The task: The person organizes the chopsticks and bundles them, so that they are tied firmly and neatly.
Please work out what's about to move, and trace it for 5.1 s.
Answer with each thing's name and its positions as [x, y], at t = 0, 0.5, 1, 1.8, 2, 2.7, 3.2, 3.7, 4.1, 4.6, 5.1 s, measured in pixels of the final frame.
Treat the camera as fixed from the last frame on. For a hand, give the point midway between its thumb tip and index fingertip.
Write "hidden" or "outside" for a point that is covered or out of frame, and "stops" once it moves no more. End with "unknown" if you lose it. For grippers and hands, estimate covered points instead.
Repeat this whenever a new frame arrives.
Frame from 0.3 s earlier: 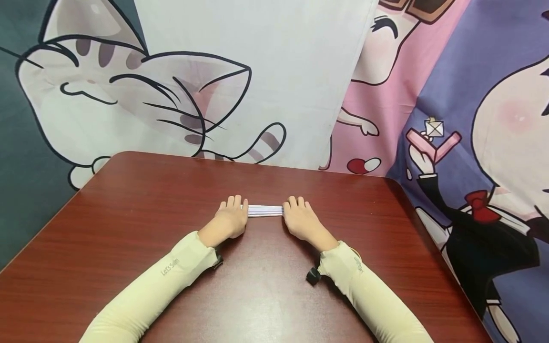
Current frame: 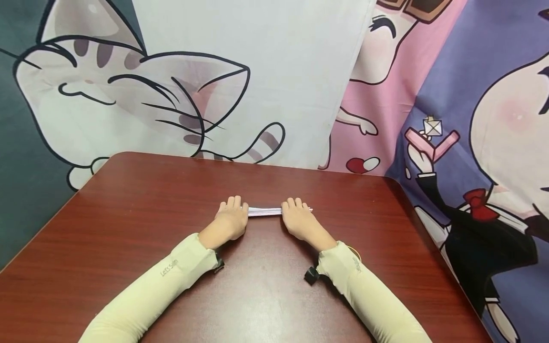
bundle of pastel chopsticks: [269, 212] [269, 214] [272, 203] [293, 160] [293, 158] [293, 163] [292, 162] [286, 160] stops
left hand: [240, 216] [240, 219] [244, 205] [266, 149] [266, 146] [262, 153] [261, 154] [252, 149] [253, 150] [255, 155] [253, 155]
right hand: [286, 212] [286, 214] [292, 200] [317, 150] [316, 148] [325, 157] [323, 154] [325, 163] [322, 154] [318, 163] [316, 164]

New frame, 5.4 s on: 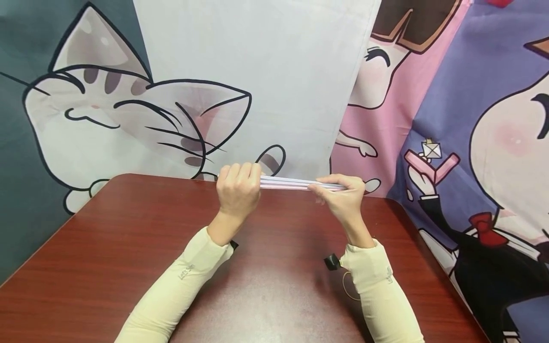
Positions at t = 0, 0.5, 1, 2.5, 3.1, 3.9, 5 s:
yellow rubber band: [352, 285] [352, 285] [352, 285] [352, 285] [355, 286] [362, 189] [326, 189]
right hand: [315, 184] [309, 185] [316, 184] [343, 199] [359, 281] [361, 188] [315, 190]

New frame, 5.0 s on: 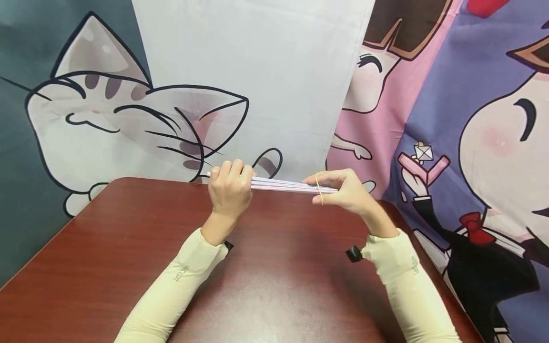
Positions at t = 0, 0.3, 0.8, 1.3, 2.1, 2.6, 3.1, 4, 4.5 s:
yellow rubber band: [319, 189] [318, 187] [300, 185] [305, 185] [313, 194] [312, 205] [320, 205] [325, 194] [316, 184]
right hand: [310, 191] [309, 193] [295, 190] [297, 188] [304, 199] [310, 212] [319, 209] [329, 185] [312, 186]

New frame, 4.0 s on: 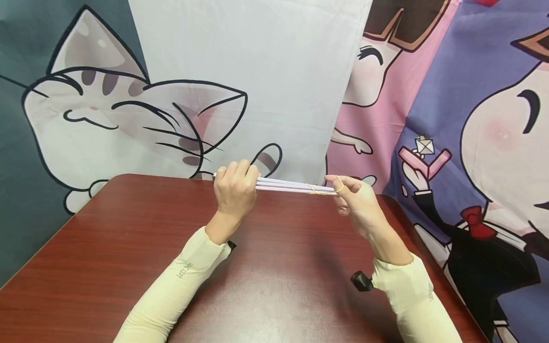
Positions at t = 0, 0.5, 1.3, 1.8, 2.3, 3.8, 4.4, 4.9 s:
bundle of pastel chopsticks: [278, 185] [275, 181] [273, 182] [273, 181] [264, 181] [265, 172] [265, 162] [263, 163]
yellow rubber band: [324, 190] [316, 180] [297, 177] [298, 182] [292, 201] [323, 175] [315, 162] [294, 162]
left hand: [249, 172] [246, 168] [243, 170] [241, 169] [226, 166] [220, 159] [221, 148] [222, 150]
right hand: [328, 180] [311, 181] [291, 184] [289, 186] [279, 208] [332, 158] [304, 163] [287, 170]

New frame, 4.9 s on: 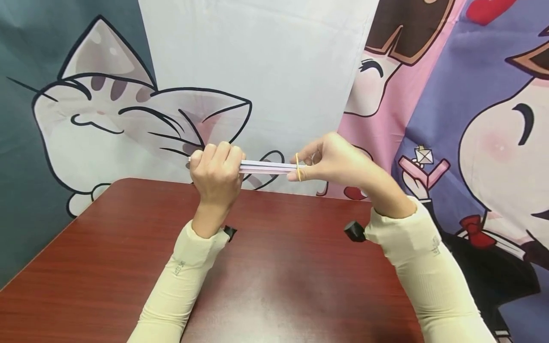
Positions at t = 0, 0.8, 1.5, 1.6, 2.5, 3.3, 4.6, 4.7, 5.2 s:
bundle of pastel chopsticks: [269, 168] [265, 164] [269, 166] [271, 167] [274, 171] [276, 170] [278, 176] [279, 177] [283, 182]
yellow rubber band: [299, 168] [313, 192] [327, 172] [328, 172] [319, 171] [314, 170] [309, 176] [308, 178] [309, 182]
left hand: [229, 155] [218, 157] [222, 159] [223, 159] [229, 160] [233, 160] [240, 165] [241, 165] [247, 169]
right hand: [292, 175] [310, 215] [347, 171] [351, 169] [325, 172] [322, 177] [308, 182] [305, 182] [310, 187]

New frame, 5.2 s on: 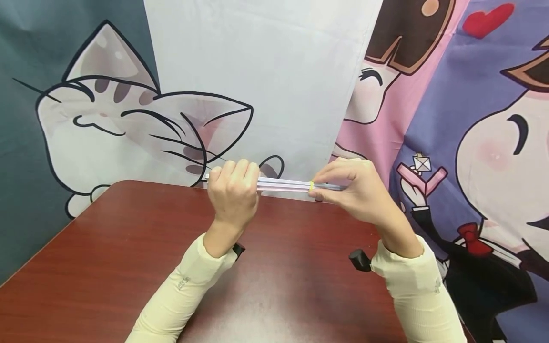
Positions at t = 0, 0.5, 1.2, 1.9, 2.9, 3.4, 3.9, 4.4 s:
bundle of pastel chopsticks: [284, 186] [283, 184] [293, 193] [295, 194] [293, 191] [298, 197] [299, 195] [295, 189]
yellow rubber band: [311, 187] [307, 184] [306, 193] [311, 195] [307, 192] [305, 198] [303, 195] [298, 189]
left hand: [249, 172] [250, 172] [257, 179] [259, 180] [257, 182] [264, 185] [264, 180] [265, 177]
right hand: [311, 192] [303, 190] [296, 196] [301, 201] [303, 200] [295, 203] [314, 202] [320, 195]

